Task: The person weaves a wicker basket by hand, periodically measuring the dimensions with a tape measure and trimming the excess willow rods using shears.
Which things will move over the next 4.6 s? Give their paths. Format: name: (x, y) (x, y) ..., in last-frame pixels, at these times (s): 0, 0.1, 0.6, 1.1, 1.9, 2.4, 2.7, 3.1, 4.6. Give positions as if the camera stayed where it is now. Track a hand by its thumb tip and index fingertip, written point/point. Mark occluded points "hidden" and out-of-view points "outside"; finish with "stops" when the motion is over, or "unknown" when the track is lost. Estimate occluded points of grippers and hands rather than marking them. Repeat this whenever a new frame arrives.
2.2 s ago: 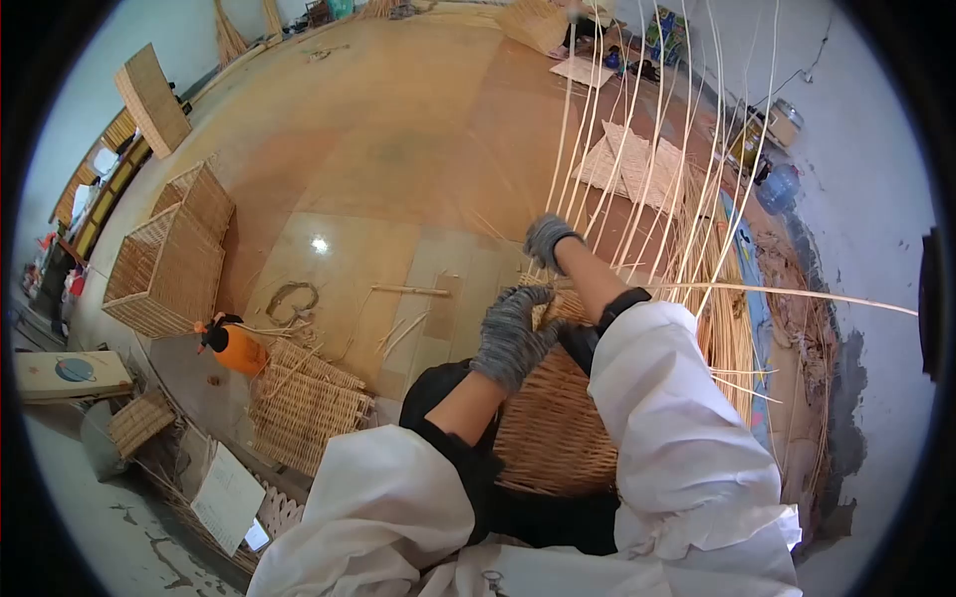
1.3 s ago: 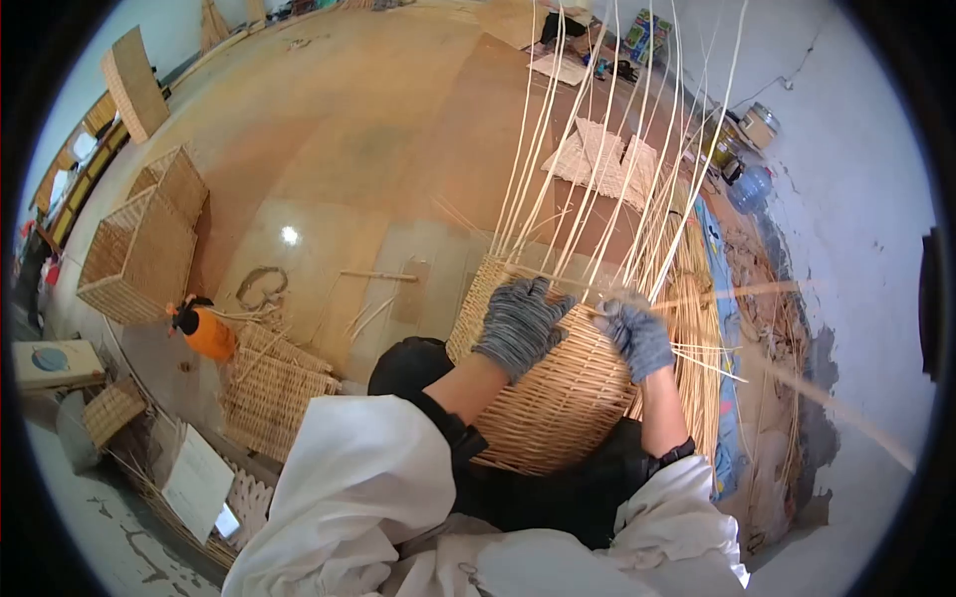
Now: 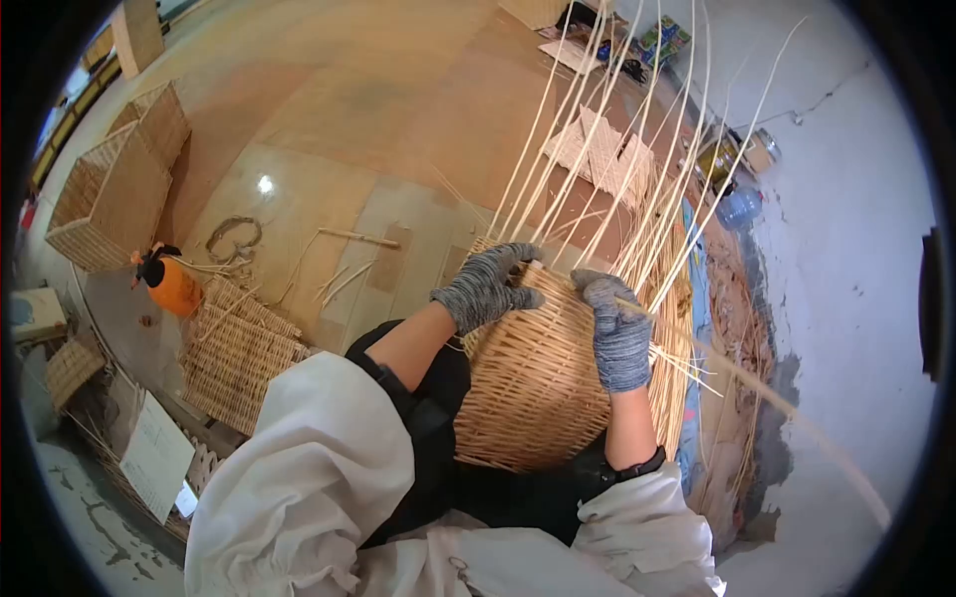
unfinished wicker basket with long upright rods: (538, 373) (528, 366) (514, 363) (530, 362) (547, 363) (559, 368) (568, 366) (545, 355) (522, 374)
left hand: (545, 304)/(535, 258) (540, 301)/(538, 259) (535, 301)/(537, 258) (546, 264)/(548, 272) (542, 263)/(539, 253) (601, 287)/(574, 280) (598, 289)/(579, 267) (625, 355)/(630, 319) (657, 539)/(681, 526)
right hand: (589, 293)/(585, 288) (594, 280)/(583, 283) (551, 265)/(542, 244) (610, 302)/(599, 304) (655, 322)/(644, 317) (640, 227)/(655, 201) (680, 336)/(679, 326) (643, 387)/(640, 380) (642, 419)/(659, 394)

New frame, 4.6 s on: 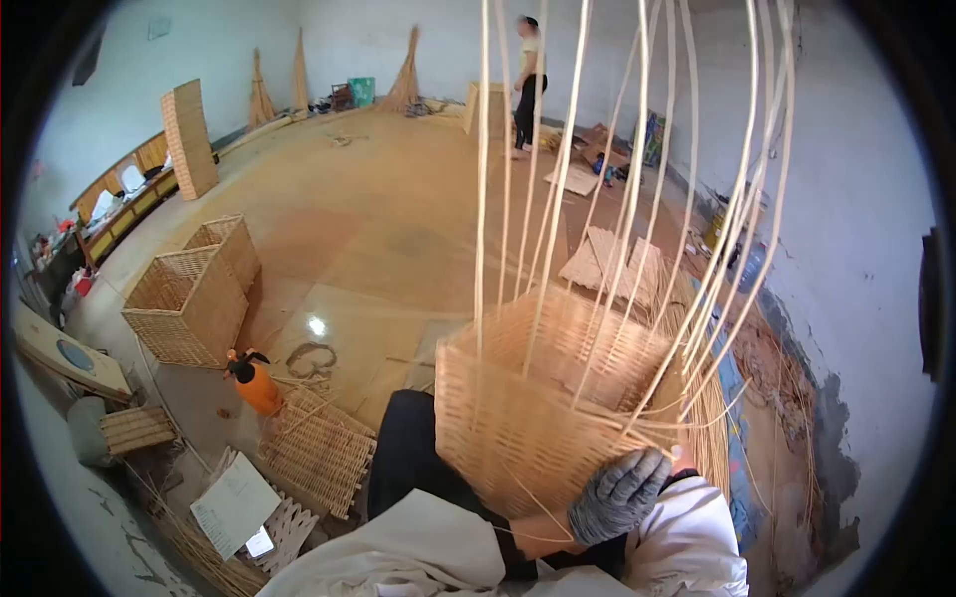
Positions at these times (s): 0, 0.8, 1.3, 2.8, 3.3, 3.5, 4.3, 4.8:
unfinished wicker basket with long upright rods: (545, 410) (527, 387) (539, 387) (552, 401) (555, 403) (553, 404) (557, 388) (570, 389)
left hand: (656, 489)/(663, 465) (589, 359)/(586, 333) (597, 366)/(598, 339) (613, 341)/(608, 334) (614, 336)/(607, 331) (613, 334)/(607, 329) (608, 347)/(615, 341) (619, 358)/(616, 344)
right hand: (654, 444)/(665, 423) (631, 324)/(630, 318) (643, 345)/(639, 340) (627, 367)/(635, 339) (629, 360)/(628, 338) (627, 357)/(624, 337) (624, 413)/(625, 400) (600, 427)/(622, 408)

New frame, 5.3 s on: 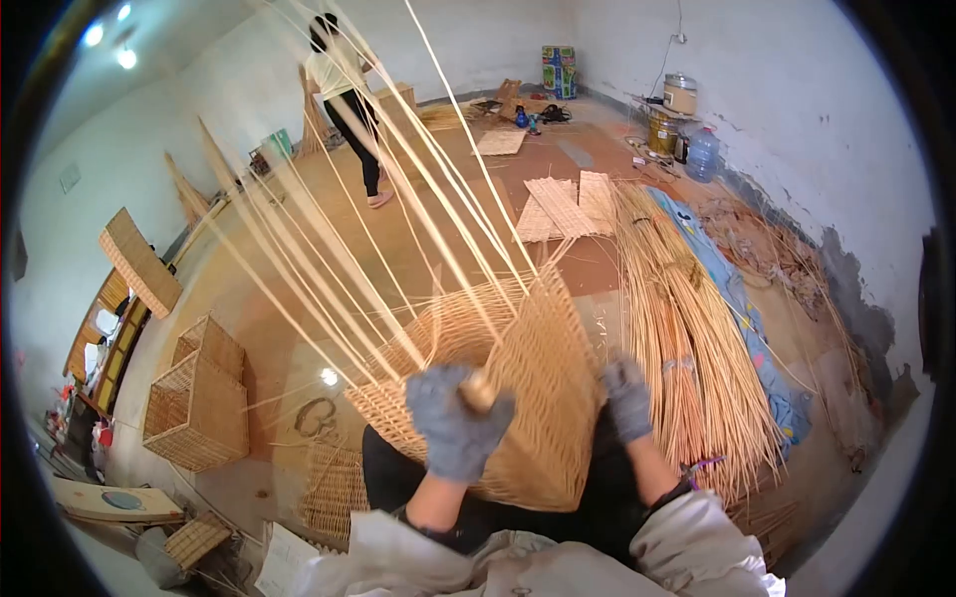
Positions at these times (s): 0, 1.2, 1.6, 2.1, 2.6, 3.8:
unfinished wicker basket with long upright rods: (500, 388) (471, 415) (514, 403) (519, 374) (521, 382) (512, 402)
blue and white tape measure: hidden hidden hidden (609, 439) (537, 494) (553, 508)
left hand: (506, 391)/(474, 373) (369, 377)/(381, 372) (420, 359)/(415, 358) (586, 441)/(587, 423) (462, 325)/(470, 318) (437, 354)/(431, 351)
right hand: (603, 376)/(609, 357) (657, 520)/(660, 523) (629, 486)/(630, 486) (600, 452)/(609, 425) (532, 483)/(524, 486) (542, 479)/(536, 483)

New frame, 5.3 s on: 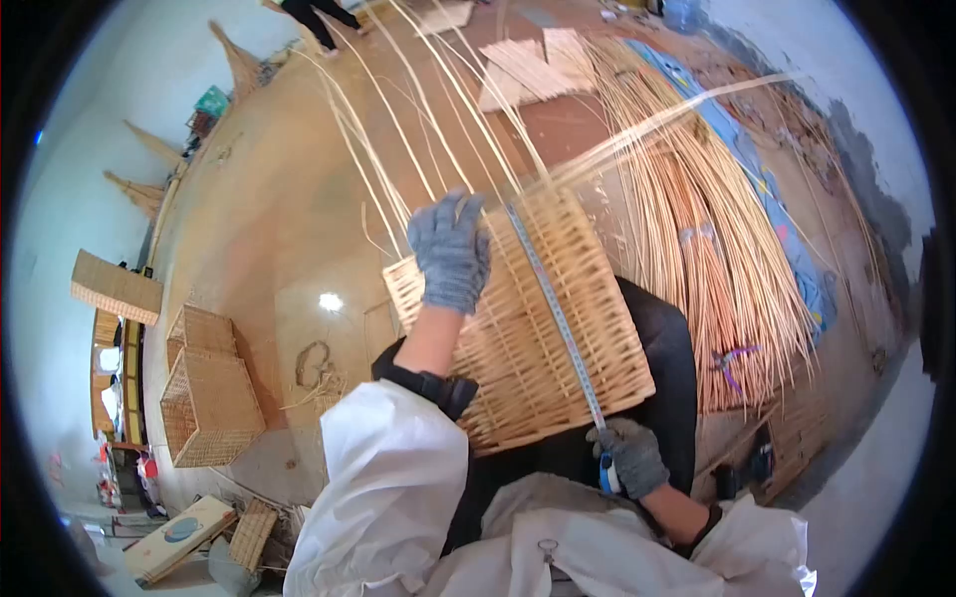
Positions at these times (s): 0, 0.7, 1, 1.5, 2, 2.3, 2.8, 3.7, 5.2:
unfinished wicker basket with long upright rods: (530, 321) (526, 326) (505, 329) (494, 323) (488, 320) (490, 322) (517, 297) (498, 308) (510, 289)
blue and white tape measure: (609, 472) (639, 459) (717, 402) hidden hidden hidden hidden hidden hidden
left hand: (490, 225)/(478, 197) (494, 215)/(486, 189) (520, 253)/(524, 234) (559, 260)/(529, 216) (568, 268)/(530, 219) (585, 258)/(545, 212) (431, 238)/(393, 193) (446, 250)/(437, 215) (455, 227)/(438, 211)
right hand: (599, 431)/(590, 438) (652, 417)/(644, 424) (731, 362)/(725, 364) (631, 252)/(630, 247) (597, 180)/(596, 178) (604, 177)/(595, 185) (650, 197)/(641, 198) (505, 180)/(505, 188) (545, 148)/(552, 123)

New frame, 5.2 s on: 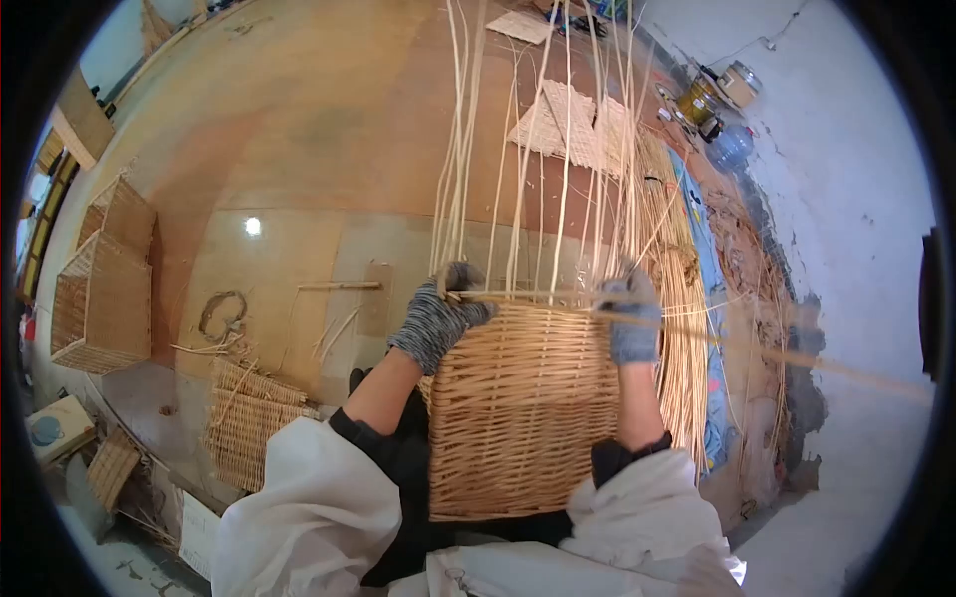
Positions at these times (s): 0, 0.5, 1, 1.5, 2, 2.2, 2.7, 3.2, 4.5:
unfinished wicker basket with long upright rods: (523, 406) (524, 405) (508, 412) (513, 401) (517, 398) (526, 395) (527, 403) (508, 402) (508, 381)
left hand: (492, 312)/(479, 280) (475, 333)/(443, 296) (470, 327)/(455, 301) (469, 298)/(459, 276) (473, 296)/(459, 286) (508, 355)/(498, 318) (576, 330)/(561, 298) (457, 306)/(446, 285) (463, 308)/(450, 287)
right hand: (613, 276)/(627, 252) (617, 299)/(628, 273) (496, 339)/(502, 317) (578, 309)/(580, 306) (549, 236)/(562, 205) (589, 298)/(592, 281) (606, 255)/(619, 221) (512, 303)/(522, 298) (505, 280)/(494, 278)

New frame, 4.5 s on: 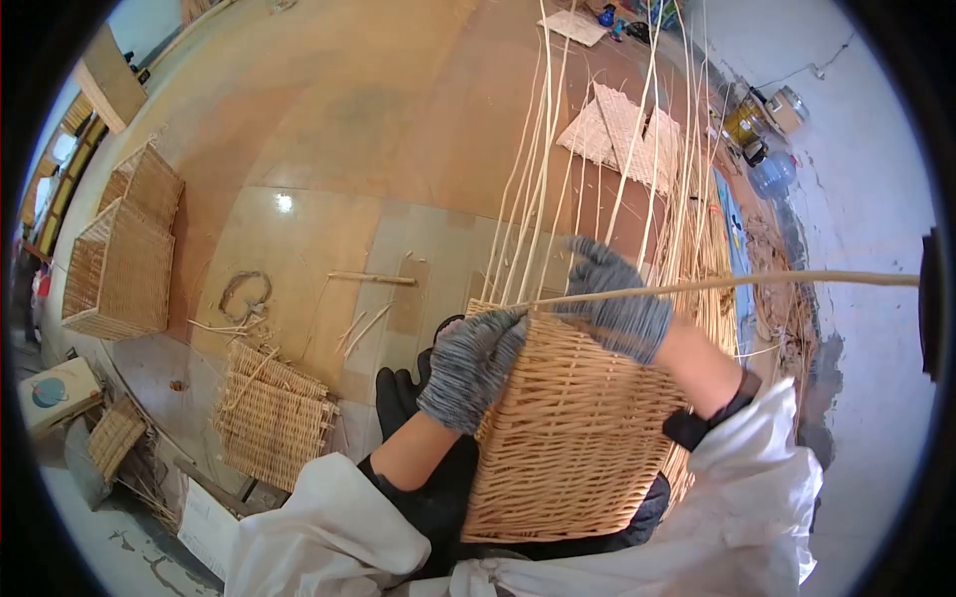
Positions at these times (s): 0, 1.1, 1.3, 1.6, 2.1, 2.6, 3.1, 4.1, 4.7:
unfinished wicker basket with long upright rods: (565, 421) (570, 435) (555, 431) (528, 436) (506, 423) (538, 427) (534, 429) (490, 394) (509, 417)
left hand: (529, 340)/(515, 314) (613, 358)/(593, 329) (612, 385)/(598, 347) (538, 356)/(504, 316) (535, 354)/(516, 310) (547, 353)/(540, 314) (551, 354)/(546, 329) (523, 354)/(507, 305) (536, 348)/(518, 307)
right hand: (572, 311)/(560, 308) (627, 286)/(635, 251) (663, 363)/(665, 346) (579, 364)/(583, 343) (531, 301)/(537, 296) (614, 324)/(609, 319) (615, 334)/(621, 307) (545, 289)/(552, 278) (526, 312)/(527, 304)

